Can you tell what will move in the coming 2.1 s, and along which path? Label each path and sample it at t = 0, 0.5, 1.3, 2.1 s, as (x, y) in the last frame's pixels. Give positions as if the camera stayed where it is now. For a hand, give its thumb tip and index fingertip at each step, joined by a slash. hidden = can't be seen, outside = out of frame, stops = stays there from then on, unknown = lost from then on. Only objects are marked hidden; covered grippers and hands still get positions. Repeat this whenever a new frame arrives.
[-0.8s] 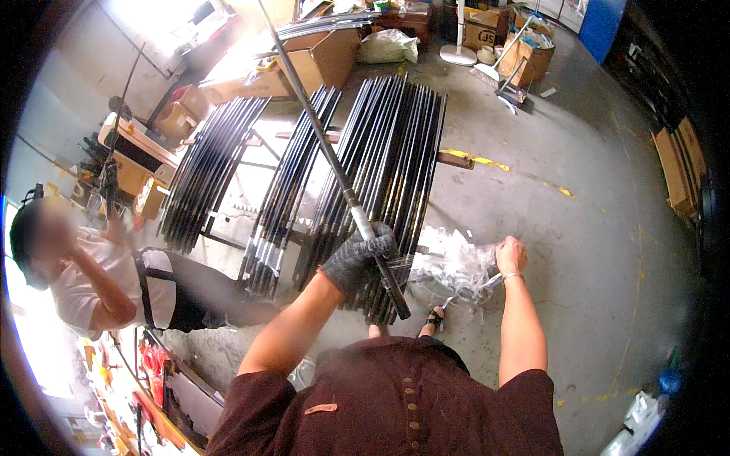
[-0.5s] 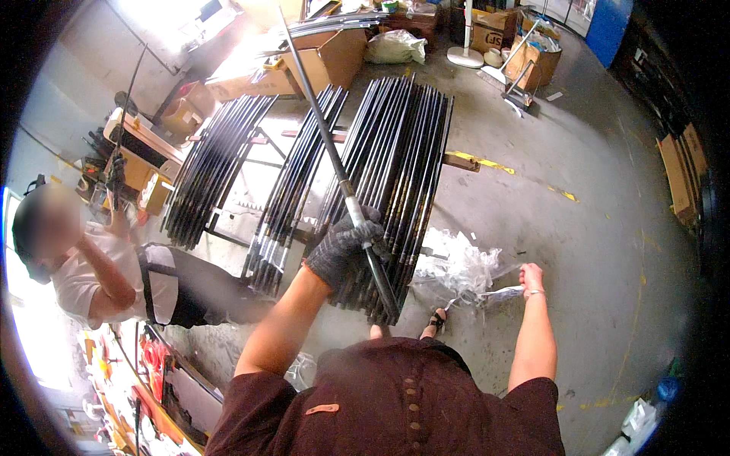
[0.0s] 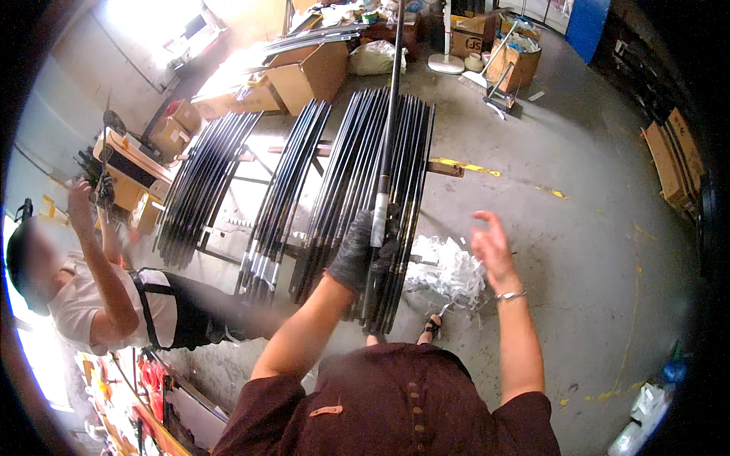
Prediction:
long black rod: (389, 142) (389, 132) (341, 159) (332, 207)
white tape strip: (380, 219) (393, 203) (431, 252) (526, 341)
left hand: (369, 206)/(395, 213) (397, 219)/(400, 211) (349, 232)/(353, 206) (328, 253)/(323, 234)
right hand: (473, 235)/(475, 223) (404, 241)/(409, 239) (497, 258)/(502, 259) (558, 332)/(555, 334)

